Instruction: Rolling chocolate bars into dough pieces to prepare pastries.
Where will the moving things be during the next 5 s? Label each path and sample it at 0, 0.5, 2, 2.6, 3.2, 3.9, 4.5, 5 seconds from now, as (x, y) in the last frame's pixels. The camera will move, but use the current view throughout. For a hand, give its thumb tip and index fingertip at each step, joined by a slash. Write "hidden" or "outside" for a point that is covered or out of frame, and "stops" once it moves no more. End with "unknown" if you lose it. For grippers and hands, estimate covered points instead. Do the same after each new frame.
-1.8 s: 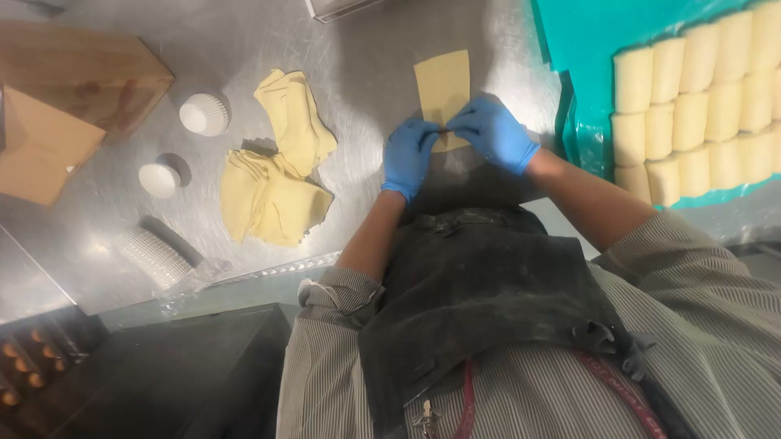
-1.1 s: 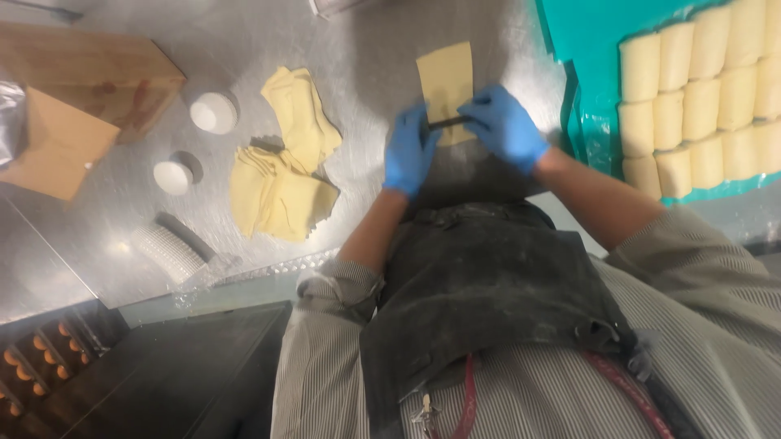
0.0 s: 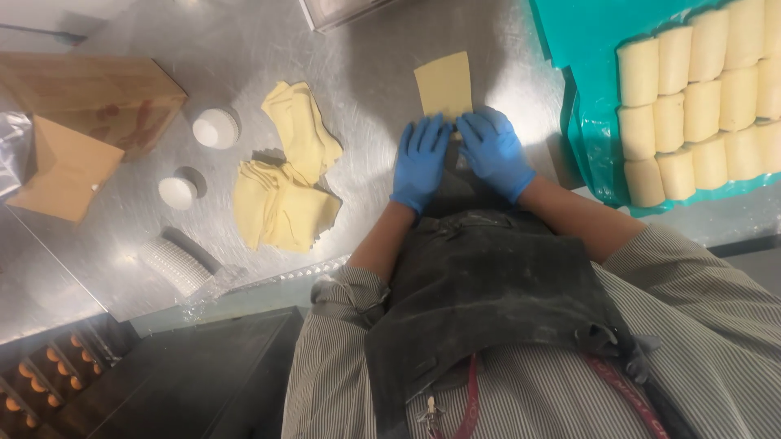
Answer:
pale yellow dough piece: (444, 90) (444, 90) (440, 94) (440, 94) (435, 92) (439, 86) (434, 73) (424, 68)
left hand: (444, 148)/(448, 124) (437, 128)/(445, 114) (400, 160)/(391, 136) (441, 136)/(442, 113) (437, 134)/(442, 111) (436, 121)/(443, 100) (445, 107)/(447, 86) (419, 105)/(391, 72)
right hand: (458, 141)/(458, 118) (463, 119)/(462, 113) (458, 24)/(451, 20) (453, 116)/(454, 113) (447, 138)/(454, 109) (450, 122)/(450, 101) (455, 81)/(457, 83) (452, 79)/(436, 50)

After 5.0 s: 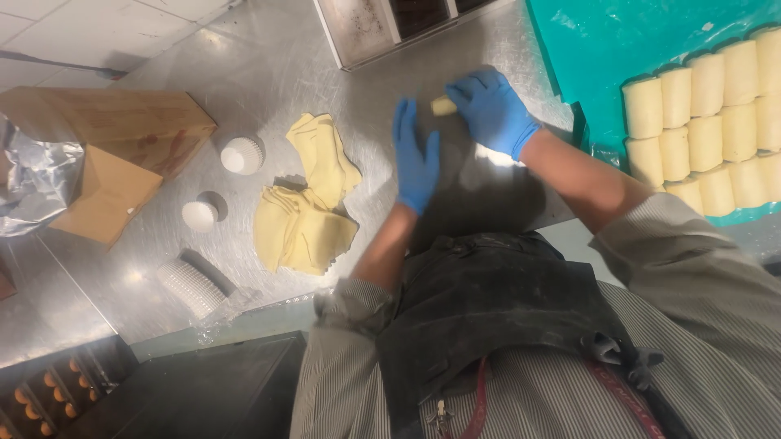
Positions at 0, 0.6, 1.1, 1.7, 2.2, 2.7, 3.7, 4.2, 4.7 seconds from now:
pale yellow dough piece: (445, 106) (428, 126) (362, 399) (661, 142) outside outside hidden hidden hidden
pale yellow dough piece: (323, 159) (323, 159) (323, 159) (323, 159) (323, 159) (323, 159) (290, 157) (290, 160) (351, 259)
left hand: (434, 136)/(410, 106) (392, 201)/(389, 176) (409, 219)/(436, 159) (471, 183)/(508, 141) (521, 106)/(489, 70) (540, 94)/(535, 49) (300, 148)/(280, 122) (327, 163)/(329, 154) (352, 227)/(344, 196)
right hand: (465, 113)/(451, 88) (432, 130)/(436, 98) (443, 318)/(429, 235) (562, 168)/(560, 114) outside outside (653, 108)/(664, 78) (494, 190)/(489, 164) (376, 218)/(389, 206)

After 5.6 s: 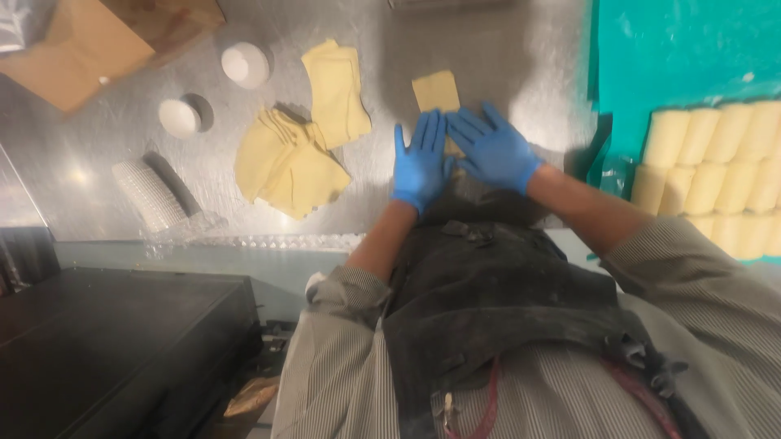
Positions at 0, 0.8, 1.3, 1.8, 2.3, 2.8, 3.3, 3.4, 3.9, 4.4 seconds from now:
pale yellow dough piece: (439, 107) (441, 136) (441, 136) (441, 136) (441, 136) (443, 133) (440, 118) (449, 124) (447, 131) (447, 131)
left hand: (451, 158)/(442, 120) (449, 188)/(435, 156) (440, 169)/(435, 148) (447, 165)/(448, 161) (444, 185)/(439, 176) (434, 162)/(433, 152) (464, 184)/(462, 157) (463, 189)/(460, 157) (450, 200)/(440, 165) (450, 190)/(436, 162)
right hand: (455, 164)/(449, 128) outside (475, 151)/(465, 143) (466, 159)/(461, 154) (468, 181)/(461, 162) (471, 151)/(469, 141) (462, 154)/(464, 141) (482, 59)/(482, 44) outside (501, 9)/(494, 6)

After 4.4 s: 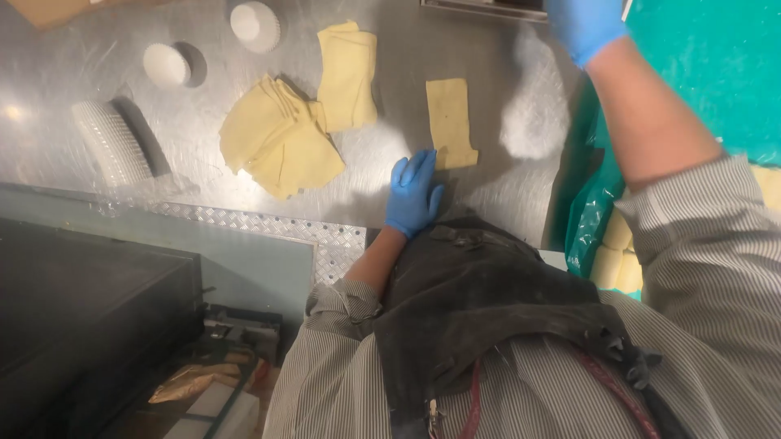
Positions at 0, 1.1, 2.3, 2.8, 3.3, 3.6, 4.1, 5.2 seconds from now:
pale yellow dough piece: (450, 123) (447, 119) (448, 115) (451, 112) (450, 110) (449, 109) (423, 93) (705, 108)
left hand: (441, 187)/(433, 156) (444, 164)/(445, 146) (444, 151)/(447, 129) (445, 147)/(447, 128) (445, 147)/(449, 122) (444, 135)/(442, 115) (407, 149)/(400, 128) (611, 163)/(626, 131)
right hand: (531, 17)/(523, 12) (455, 165)/(457, 152) (456, 150)/(459, 134) (456, 141)/(460, 129) (453, 138)/(454, 122) (449, 138)/(450, 120) (415, 111)/(425, 62) (683, 107)/(683, 83)

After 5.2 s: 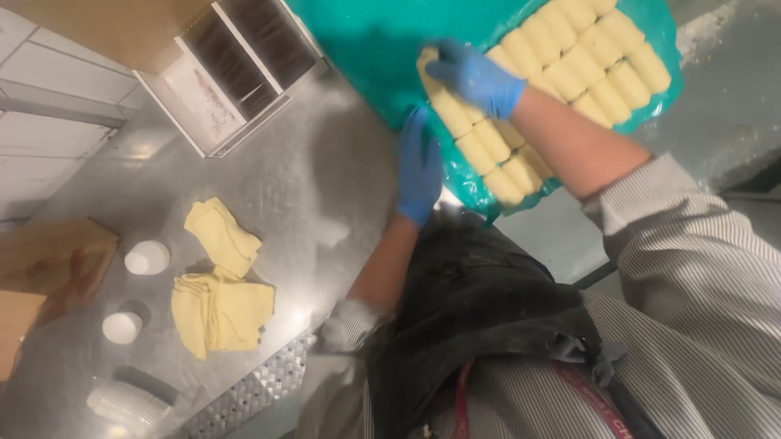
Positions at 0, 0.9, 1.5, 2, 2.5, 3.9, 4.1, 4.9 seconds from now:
pale yellow dough piece: (431, 67) (373, 119) (361, 185) stops
pale yellow dough piece: (223, 237) (223, 237) (223, 237) (223, 237) (224, 265) (242, 309) (251, 336) (338, 232)
bunch of dark chocolate sticks: hidden hidden hidden (308, 80) (322, 191) (249, 270) stops
left hand: (434, 140)/(422, 111) (306, 230)/(274, 236) (319, 243)/(289, 248) (335, 235)/(301, 234) (236, 261)/(206, 241) (237, 307)/(235, 310) (221, 323)/(221, 322) (361, 266)/(350, 246)
right hand: (434, 66)/(423, 50) (388, 113)/(378, 88) (287, 82)/(293, 68) (328, 66)/(321, 62) (364, 164)/(353, 145) (357, 278)/(348, 270) (353, 248)/(346, 238) (385, 153)/(376, 149)

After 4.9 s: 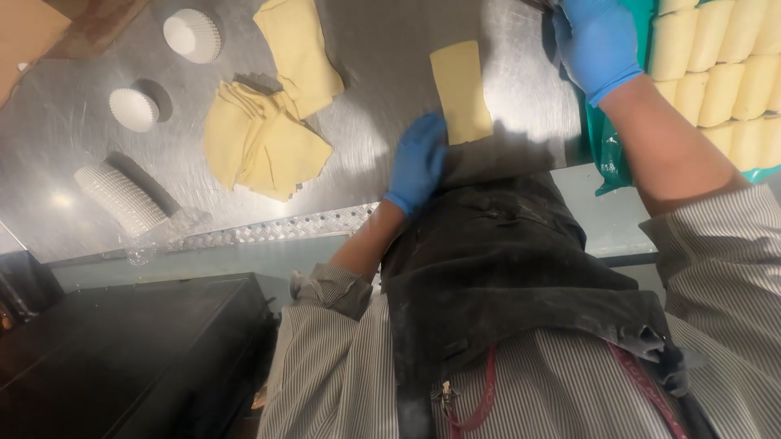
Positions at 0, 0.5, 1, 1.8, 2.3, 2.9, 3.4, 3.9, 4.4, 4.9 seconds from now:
pale yellow dough piece: (461, 93) (461, 93) (461, 93) (461, 93) (453, 87) (457, 88) (456, 97) (459, 84) (459, 84) (460, 76)
dark chocolate stick: hidden (533, 52) (533, 52) (533, 52) (533, 52) (533, 52) (520, 66) (507, 76) (464, 113) (467, 105)
left hand: (442, 149)/(442, 120) (439, 121)/(439, 106) (451, 129)/(450, 119) (446, 128)/(445, 123) (446, 132)/(442, 130) (464, 156)/(467, 128) (468, 167)/(467, 125) (436, 138)/(430, 114) (452, 120)/(458, 103) (457, 126)/(454, 105)
right hand: (562, 13)/(557, 1) (491, 110)/(486, 107) (479, 121)/(476, 115) (475, 120)/(469, 114) (475, 120)/(476, 113) (463, 147)/(464, 129) (528, 80)/(522, 58) (517, 88)/(519, 81) (471, 110)/(468, 106) (476, 127)/(476, 106)

